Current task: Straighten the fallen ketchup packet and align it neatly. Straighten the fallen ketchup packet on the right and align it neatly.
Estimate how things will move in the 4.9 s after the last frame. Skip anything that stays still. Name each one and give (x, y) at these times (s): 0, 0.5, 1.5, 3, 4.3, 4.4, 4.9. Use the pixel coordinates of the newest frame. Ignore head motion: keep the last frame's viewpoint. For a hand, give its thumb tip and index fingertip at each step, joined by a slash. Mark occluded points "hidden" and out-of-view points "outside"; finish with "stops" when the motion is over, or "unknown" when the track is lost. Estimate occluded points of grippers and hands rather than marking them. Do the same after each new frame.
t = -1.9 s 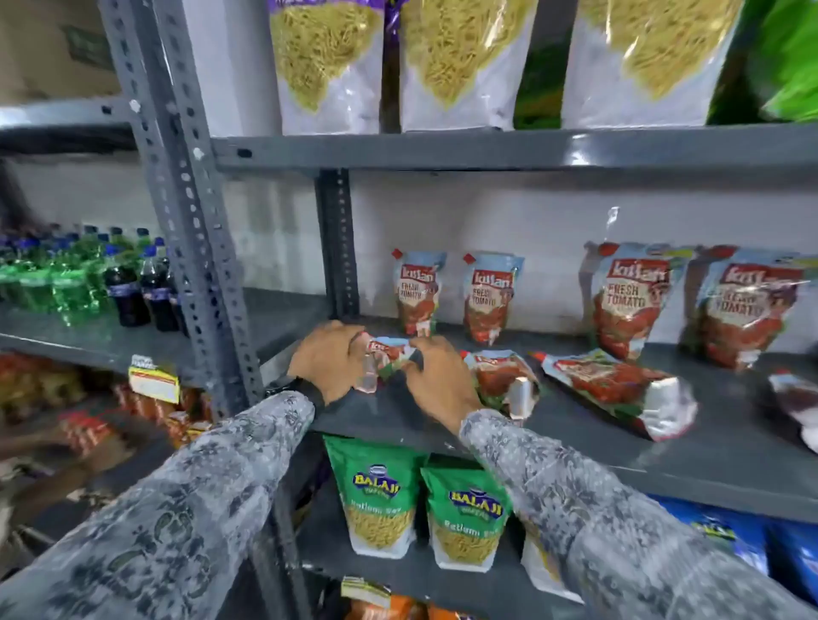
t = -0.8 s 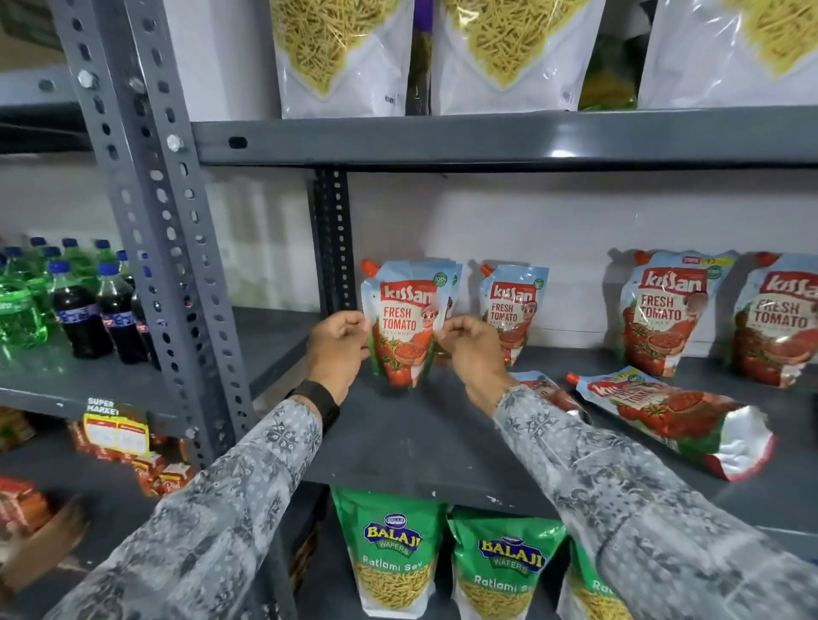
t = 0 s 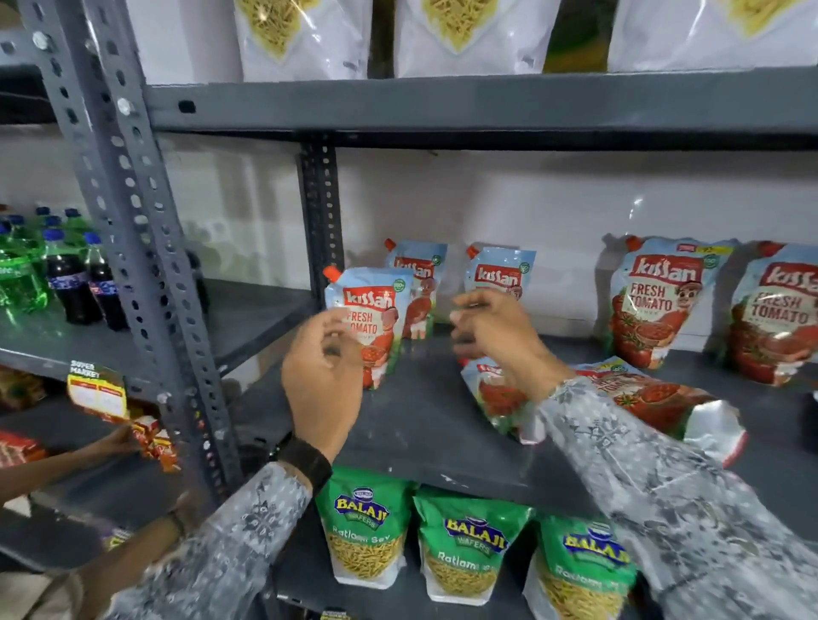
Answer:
small Kissan ketchup pouch: (501, 396) (510, 394) (473, 345) (450, 344) stops
large Kissan ketchup pouch: (658, 407) (658, 407) (658, 407) (646, 405) (669, 349) stops
left hand: (345, 335)/(348, 315) (470, 386)/(473, 390) (436, 344)/(442, 342) (600, 406)/(613, 407) (598, 353)/(594, 334) (656, 353)/(652, 335) outside
right hand: (455, 320)/(454, 306) (539, 387)/(535, 388) (510, 347)/(504, 347) (693, 398)/(686, 393) (792, 384)/(787, 355) outside outside

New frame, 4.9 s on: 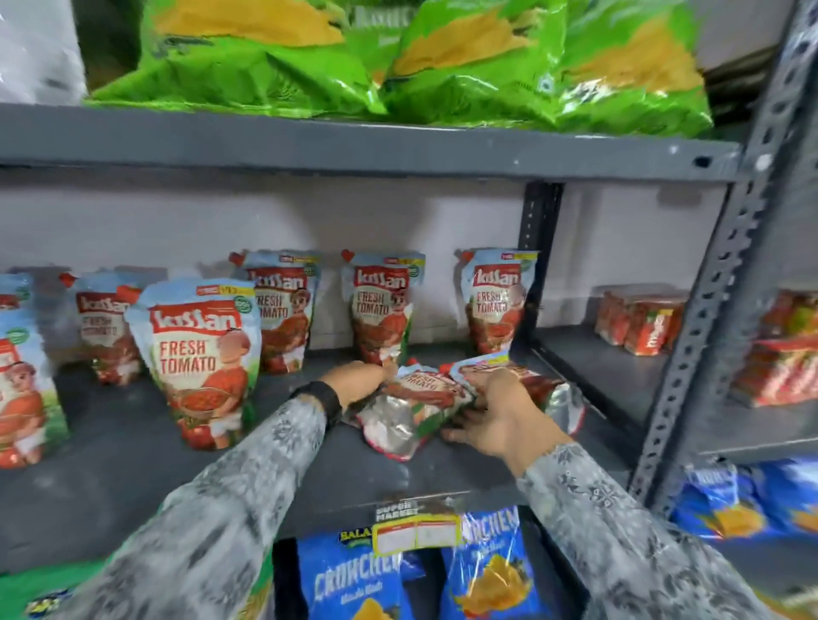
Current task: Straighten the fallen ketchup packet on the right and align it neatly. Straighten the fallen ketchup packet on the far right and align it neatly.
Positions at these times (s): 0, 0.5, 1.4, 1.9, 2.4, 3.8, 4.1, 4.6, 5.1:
large Kissan ketchup pouch: (409, 408) (388, 409) (387, 352) (376, 350) stops
large Kissan ketchup pouch: (537, 389) (537, 389) (537, 389) (537, 389) (517, 398) (526, 347) (540, 350) stops
left hand: (401, 371)/(391, 390) (371, 397)/(373, 396) (368, 376)/(353, 345) (453, 391)/(451, 377) (489, 401)/(487, 397) (487, 336)/(516, 340) (505, 347)/(516, 346) (500, 347)/(511, 346) (336, 380)/(341, 373)
right hand: (456, 374)/(445, 381) (426, 399)/(425, 392) (423, 359)/(429, 337) (521, 332)/(511, 329) (537, 375)/(534, 377) (573, 339)/(537, 337) (593, 343)/(549, 339) (572, 349)/(555, 345) (455, 376)/(449, 374)

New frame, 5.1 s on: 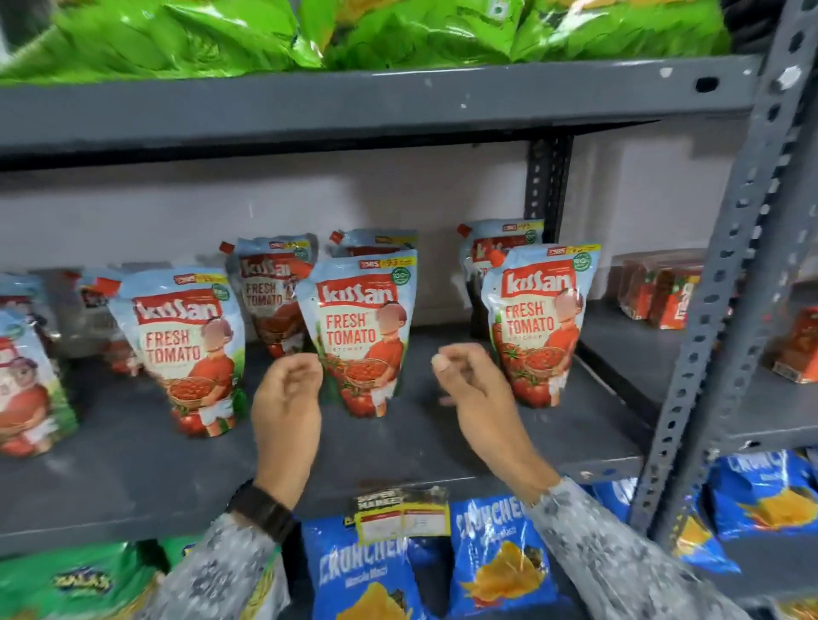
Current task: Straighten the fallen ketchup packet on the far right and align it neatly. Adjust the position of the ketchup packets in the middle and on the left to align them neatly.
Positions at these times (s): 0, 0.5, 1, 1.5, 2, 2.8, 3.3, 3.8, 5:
large Kissan ketchup pouch: (185, 352) (185, 352) (185, 352) (185, 352) (182, 352) (230, 353) (237, 354) (228, 356) (228, 356)
large Kissan ketchup pouch: (362, 332) (372, 336) (388, 337) (399, 339) stops
left hand: (316, 367)/(320, 359) (341, 348)/(350, 333) (360, 349)/(370, 334) (284, 392)/(287, 367) (145, 383)/(130, 343) (217, 391)/(209, 350) (221, 395)/(210, 356) (158, 408)/(162, 366) outside
right hand: (438, 359)/(435, 357) (391, 349)/(388, 336) (410, 350)/(406, 337) (394, 360)/(393, 367) (209, 370)/(244, 339) (253, 381)/(263, 340) (263, 387)/(274, 350) (261, 395)/(282, 363) (22, 426)/(60, 384)

